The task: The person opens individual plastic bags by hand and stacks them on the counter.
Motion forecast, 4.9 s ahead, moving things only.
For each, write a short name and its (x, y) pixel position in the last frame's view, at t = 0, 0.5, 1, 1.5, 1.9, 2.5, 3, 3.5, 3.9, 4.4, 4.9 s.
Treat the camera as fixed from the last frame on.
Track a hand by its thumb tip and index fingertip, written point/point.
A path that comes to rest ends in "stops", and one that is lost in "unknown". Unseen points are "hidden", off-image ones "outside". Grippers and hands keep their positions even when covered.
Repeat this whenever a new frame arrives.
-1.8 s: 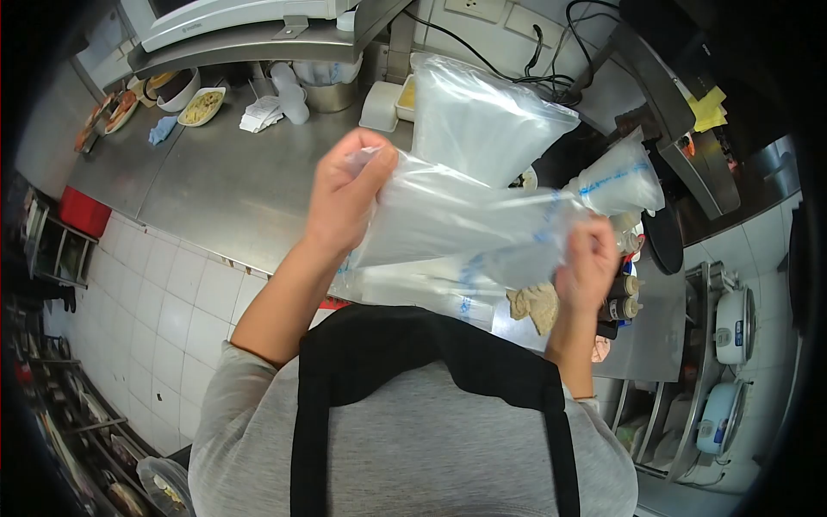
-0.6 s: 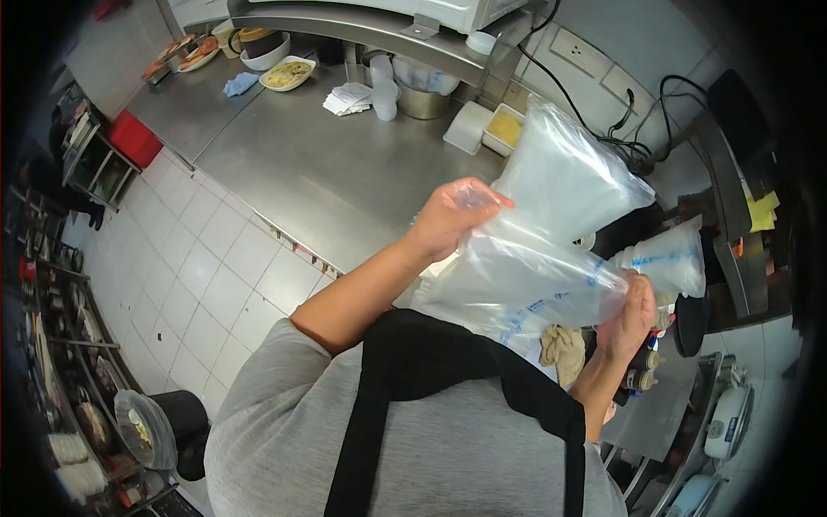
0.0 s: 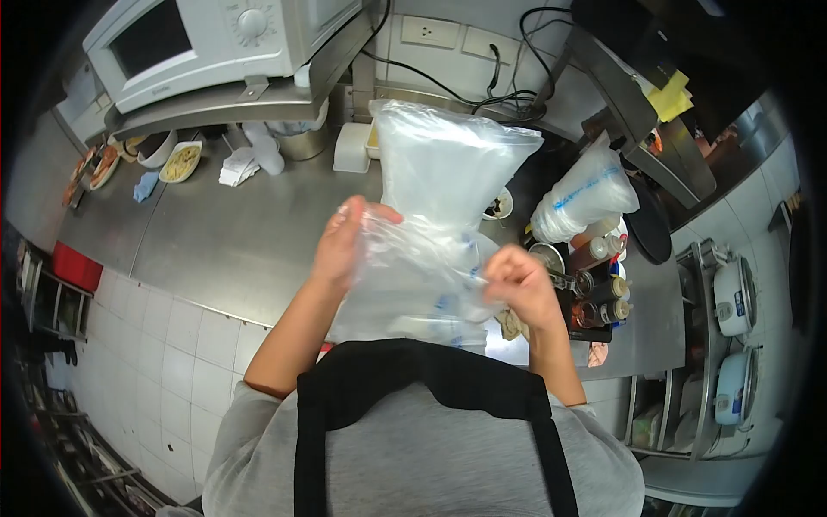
clear plastic bag with blue print: (413, 278) (439, 271) (429, 201) (450, 161) (450, 157) hidden hidden hidden hidden hidden hidden
clear plastic bag with blue print: hidden hidden hidden (408, 273) (408, 273) (379, 288) (396, 297) (406, 262) (417, 275) (423, 279) (444, 270)
left hand: (358, 199)/(372, 223) (369, 195)/(379, 218) (382, 124)/(379, 129) (412, 172)/(396, 161) (405, 194)/(385, 159) (375, 237)/(365, 193) (395, 249)/(395, 210) (348, 216)/(341, 209) (356, 220)/(349, 216) (345, 206)/(357, 234) (340, 180)/(359, 213)
right hand: (489, 280)/(492, 282) (525, 259)/(516, 264) (513, 131)/(511, 136) (508, 168)/(503, 151) (513, 185)/(523, 165) (433, 252)/(415, 215) (394, 261)/(389, 250) (498, 232)/(494, 222) (498, 218)/(500, 213) (514, 219)/(487, 234) (555, 237)/(514, 240)

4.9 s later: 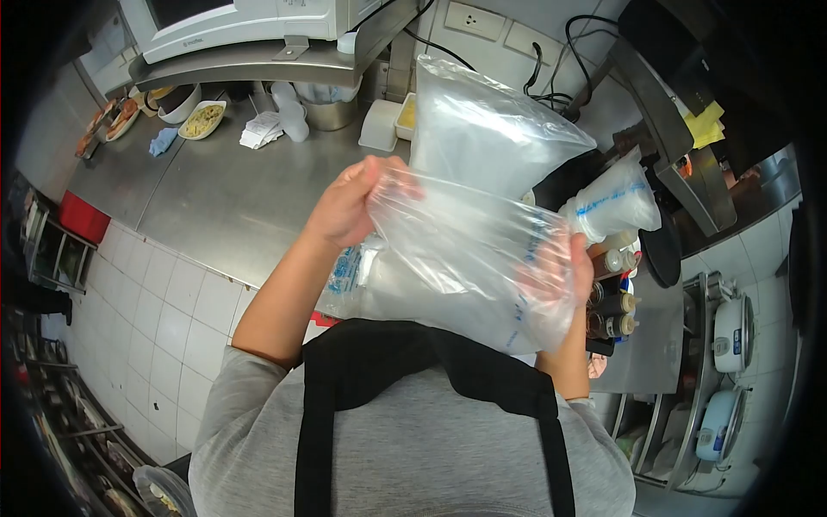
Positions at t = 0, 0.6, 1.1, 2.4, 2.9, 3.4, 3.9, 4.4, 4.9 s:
clear plastic bag with blue print: (465, 258) (480, 187) (488, 140) hidden hidden hidden hidden hidden hidden
left hand: (377, 150)/(392, 187) (418, 85)/(427, 91) (439, 126)/(428, 108) (494, 239)/(514, 219) (490, 248)/(498, 235) (500, 242)/(499, 222) (505, 235)/(502, 222) (455, 199)/(460, 209) (412, 300)/(428, 264)
right hand: (585, 241)/(544, 237) (548, 148)/(543, 146) (551, 155)/(553, 144) (559, 229)/(532, 195) (553, 237)/(520, 200) (537, 234)/(502, 204) (534, 235)/(501, 207) (497, 256)/(495, 230) (460, 303)/(469, 275)

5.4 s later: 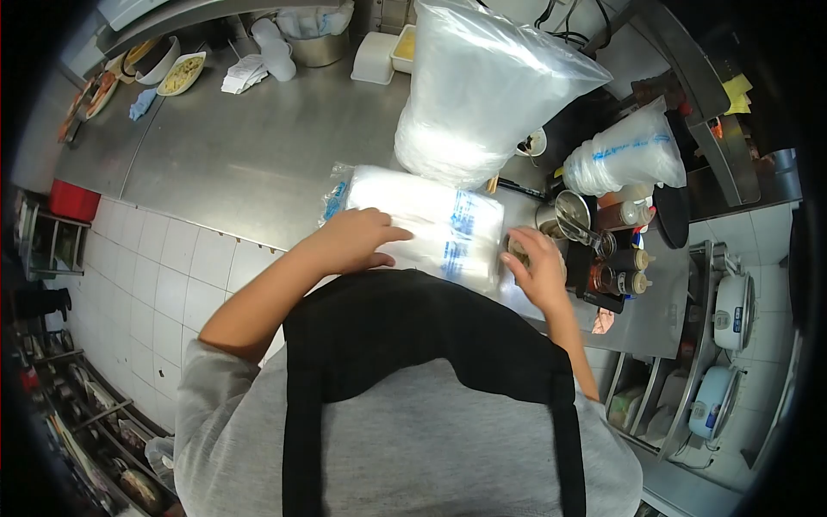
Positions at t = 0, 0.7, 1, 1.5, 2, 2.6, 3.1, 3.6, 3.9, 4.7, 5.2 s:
clear plastic bag with blue print: hidden hidden (435, 249) (426, 228) (509, 194) (431, 180) (402, 233) (454, 200) (452, 170) (453, 185) (455, 190)
beige cleaning rag: (519, 252) (534, 240) (535, 278) stops
left hand: (385, 261)/(408, 237) (403, 268)/(414, 250) (416, 226)/(413, 217) (426, 200)/(422, 193) (400, 270)/(421, 227) (441, 254)/(454, 254) (410, 177)/(404, 137) (408, 125)/(399, 114) (401, 114)/(393, 105) (404, 86)/(404, 84) (401, 83)/(422, 96)
right hand: (508, 258)/(514, 235) (534, 249)/(547, 239) (469, 292)/(471, 275) (436, 251)/(433, 236) (547, 181)/(541, 174) (566, 165)/(504, 160) (457, 205)/(449, 178) (551, 154)/(550, 129) (554, 147)/(554, 132) (570, 147)/(576, 134) (592, 141)/(581, 144)

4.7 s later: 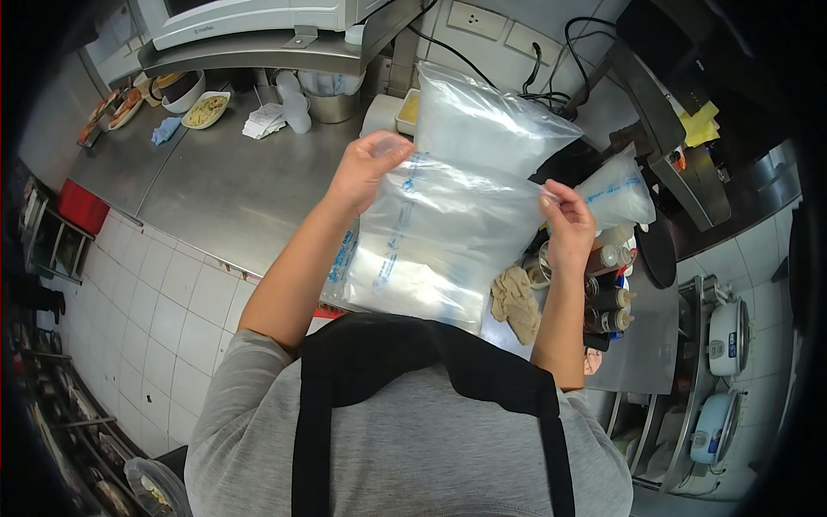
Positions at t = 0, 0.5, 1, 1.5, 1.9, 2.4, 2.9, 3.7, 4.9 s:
clear plastic bag with blue print: (446, 233) (448, 237) (471, 253) (451, 230) (482, 193) (483, 139) stops
clear plastic bag with blue print: hidden hidden hidden hidden hidden (403, 248) (403, 248) (443, 207) (457, 224)
left hand: (409, 149)/(408, 147) (406, 146)/(422, 158) (448, 196)/(438, 223) (393, 124)/(406, 148) (438, 92)/(434, 94) (418, 133)/(411, 134) (441, 147)/(424, 126) (453, 194)/(447, 156) (406, 176)/(397, 161)
right hand: (544, 197)/(549, 186) (562, 191)/(553, 194) (578, 184)/(563, 199) (564, 228)/(551, 227) (581, 120)/(582, 117) (541, 156)/(534, 150) (505, 165)/(526, 152) (475, 227)/(481, 216) (528, 207)/(530, 210)

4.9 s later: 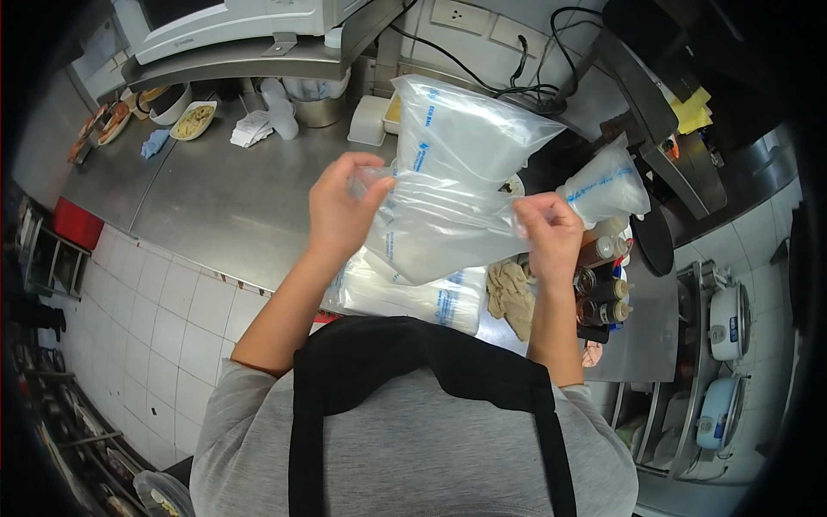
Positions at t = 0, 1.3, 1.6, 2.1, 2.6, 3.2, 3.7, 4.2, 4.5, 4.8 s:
clear plastic bag with blue print: (446, 226) (469, 133) (462, 145) (456, 145) (464, 144) stops
clear plastic bag with blue print: hidden hidden hidden hidden hidden hidden (435, 296) (530, 314) (513, 275) (489, 258)
beige cleaning rag: (510, 296) (510, 296) (510, 296) (510, 294) (510, 293) (526, 284) stops
left hand: (392, 180)/(381, 165) (406, 109)/(396, 99) (417, 188)/(401, 151) (437, 186)/(415, 150) (387, 264)/(390, 238) (394, 277)/(397, 241) (373, 295)/(367, 280) (337, 320)/(313, 293) (382, 213)/(380, 196) (374, 164)/(369, 165)
right hand: (518, 205)/(520, 208) (525, 152)/(525, 145) (482, 186)/(499, 165) (464, 174)/(495, 157) (517, 289)/(519, 288) (438, 292)/(436, 275) (484, 305)/(479, 291) (598, 332)/(609, 315) (577, 269)/(586, 253) (563, 237)/(567, 231)

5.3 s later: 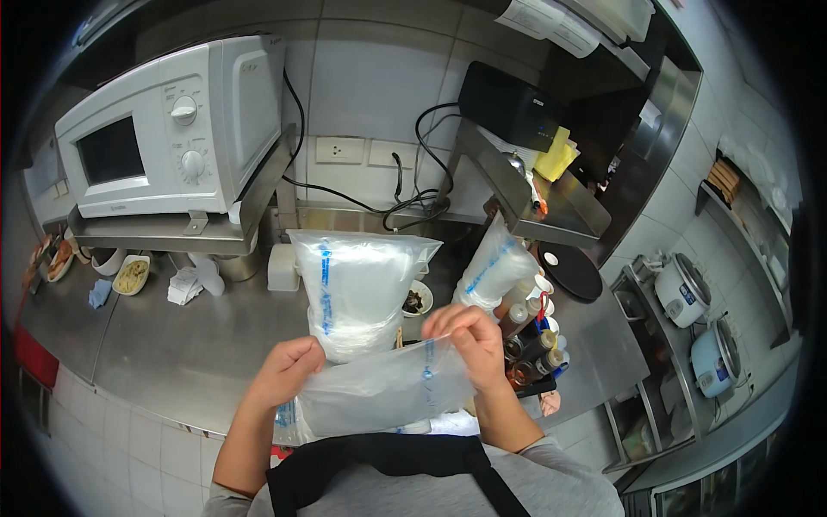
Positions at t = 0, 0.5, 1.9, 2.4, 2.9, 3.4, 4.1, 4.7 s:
clear plastic bag with blue print: (385, 390) (378, 382) (361, 253) (353, 276) (350, 275) (350, 275) (350, 275) hidden
clear plastic bag with blue print: hidden hidden (313, 393) (313, 393) (313, 393) (350, 394) (316, 367) (345, 272)
left hand: (322, 354)/(313, 368) (323, 357)/(325, 353) (328, 262)/(300, 235) (343, 279)/(312, 247) (307, 361)/(295, 345) (362, 363)/(358, 344) (284, 298)/(289, 303) (310, 278)/(313, 279)
right hand: (457, 327)/(450, 327) (428, 334)/(419, 330) (419, 270)/(422, 257) (426, 264)/(406, 251) (408, 324)/(412, 315) (412, 343)/(415, 339) (414, 354)/(403, 356) (394, 279)/(392, 278)

